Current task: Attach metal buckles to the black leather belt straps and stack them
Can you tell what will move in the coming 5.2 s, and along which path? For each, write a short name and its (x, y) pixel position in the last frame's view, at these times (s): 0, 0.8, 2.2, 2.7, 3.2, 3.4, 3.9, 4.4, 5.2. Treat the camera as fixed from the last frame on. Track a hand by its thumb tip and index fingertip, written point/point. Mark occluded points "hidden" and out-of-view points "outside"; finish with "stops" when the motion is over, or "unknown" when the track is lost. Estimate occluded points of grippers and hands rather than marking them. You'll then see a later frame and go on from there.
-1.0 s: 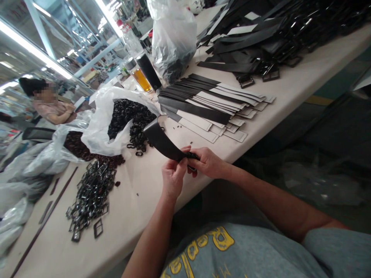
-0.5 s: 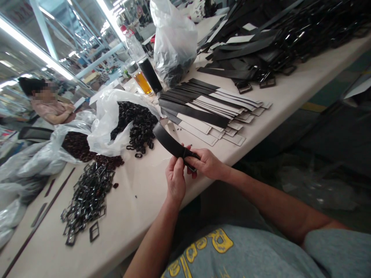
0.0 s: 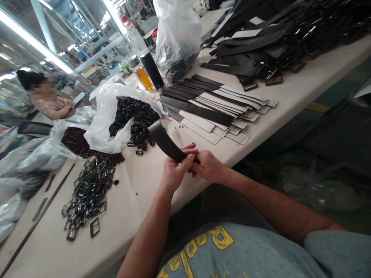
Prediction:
black leather strap with buckle attached: (166, 143) (164, 140) (180, 141) (213, 55) (257, 32) (257, 36) stops
black leather strap with slot: hidden hidden hidden hidden hidden hidden (216, 76) (220, 73) (191, 185)
left hand: (195, 155)/(196, 154) (188, 153)/(184, 153) (187, 160)/(195, 164) (172, 160)/(171, 152) (177, 163)/(177, 155) (180, 165)/(181, 157) (184, 166)/(186, 160) (182, 165)/(185, 158) (158, 191)/(156, 176)
right hand: (184, 163)/(188, 168) (181, 161)/(187, 163) (183, 169)/(187, 167) (226, 55)/(234, 64) (253, 32)/(257, 24) (223, 85)/(227, 83) (223, 89)/(226, 84) (228, 74)/(222, 74) (224, 172)/(216, 168)

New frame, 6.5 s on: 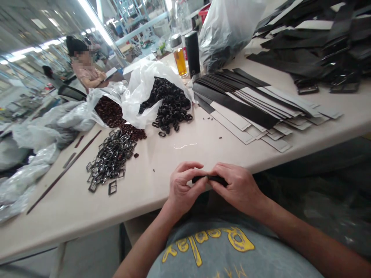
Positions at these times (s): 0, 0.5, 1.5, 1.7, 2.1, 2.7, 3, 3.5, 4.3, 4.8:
black leather strap with slot: (214, 179) (222, 169) (228, 159) (217, 162) (218, 169) (221, 167) (221, 169) (208, 179) (223, 163) (224, 157)
small black keeper loop: hidden hidden (182, 151) (193, 158) (195, 163) (199, 160) (204, 164) (194, 173) hidden hidden
left hand: (205, 178)/(208, 176) (214, 194)/(215, 200) (182, 148)/(182, 147) (193, 154)/(195, 154) (194, 154)/(197, 155) (197, 159)/(200, 153) (207, 167)/(205, 155) (196, 169)/(203, 164) (200, 166)/(196, 150) (186, 154)/(188, 155)
right hand: (212, 178)/(212, 182) (215, 168)/(214, 169) (220, 158)/(219, 157) (212, 160)/(211, 161) (210, 168)/(210, 170) (213, 166)/(211, 167) (213, 168)/(212, 170) (212, 181)/(211, 184) (226, 165)/(226, 179) (220, 154)/(220, 163)

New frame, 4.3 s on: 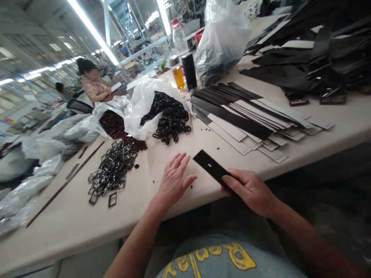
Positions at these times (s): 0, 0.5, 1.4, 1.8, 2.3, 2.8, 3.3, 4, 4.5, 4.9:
black leather strap with slot: (220, 175) (222, 169) (223, 170) (219, 169) (202, 173) (204, 184) (208, 182) (209, 184) (201, 183) (201, 183)
rectangular metal buckle: hidden hidden hidden (125, 153) (187, 174) (187, 175) (200, 182) (202, 180) stops
left hand: (198, 177)/(195, 161) (184, 165)/(187, 166) (126, 153)/(127, 153) (124, 145)/(128, 149) (177, 173)/(179, 176) (180, 174)/(181, 175) (193, 180)/(192, 179) (196, 182)/(192, 179) (195, 181)/(190, 174) (197, 182)/(193, 175)
right hand: (222, 176)/(224, 190) (216, 166)/(218, 173) (216, 168)/(218, 174) (216, 168)/(217, 176) (204, 174)/(198, 173) (205, 186)/(201, 191) (199, 191)/(196, 189) (201, 189)/(200, 190) (203, 189)/(205, 196) (203, 189)/(205, 196)

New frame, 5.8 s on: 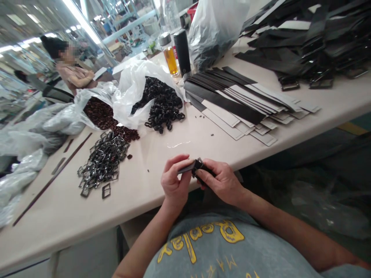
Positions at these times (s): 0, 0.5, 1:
black leather strap with slot: (201, 168) (206, 177) (216, 182)
rectangular metal buckle: (197, 166) (202, 170) (201, 180)
left hand: (190, 168)/(192, 162) (200, 179)/(199, 158) (200, 181)/(200, 182)
right hand: (195, 171)/(199, 178) (201, 174)/(205, 181) (214, 185)/(224, 193)

